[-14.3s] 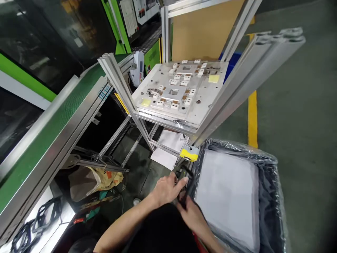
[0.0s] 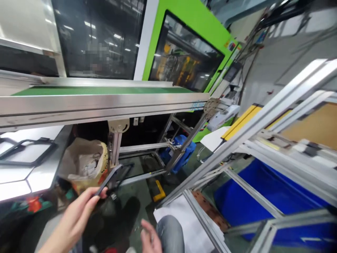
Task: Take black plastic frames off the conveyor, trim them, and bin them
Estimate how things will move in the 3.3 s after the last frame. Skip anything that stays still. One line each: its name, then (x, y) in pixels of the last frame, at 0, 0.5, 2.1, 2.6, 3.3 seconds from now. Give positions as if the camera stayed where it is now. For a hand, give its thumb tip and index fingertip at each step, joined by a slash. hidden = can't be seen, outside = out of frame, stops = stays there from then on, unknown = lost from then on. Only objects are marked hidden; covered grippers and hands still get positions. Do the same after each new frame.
black plastic frame: (114, 180) (141, 227) (141, 224) (139, 241) (152, 240)
left hand: (98, 196)/(103, 190) (111, 218)/(124, 224) outside/(118, 218) outside/(125, 224) (109, 252)/(124, 250)
right hand: (145, 225)/(142, 219) (154, 225)/(150, 236) (157, 229)/(155, 248) outside outside

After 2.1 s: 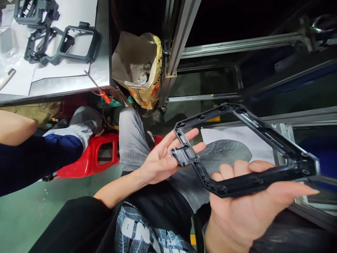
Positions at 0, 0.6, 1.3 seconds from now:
black plastic frame: (240, 150) (227, 163) (254, 171)
left hand: (179, 159)/(186, 128) (189, 172)/(199, 138) (181, 158)/(196, 159)
right hand: (318, 180)/(248, 176) (202, 174)/(205, 171) (193, 174)/(185, 173)

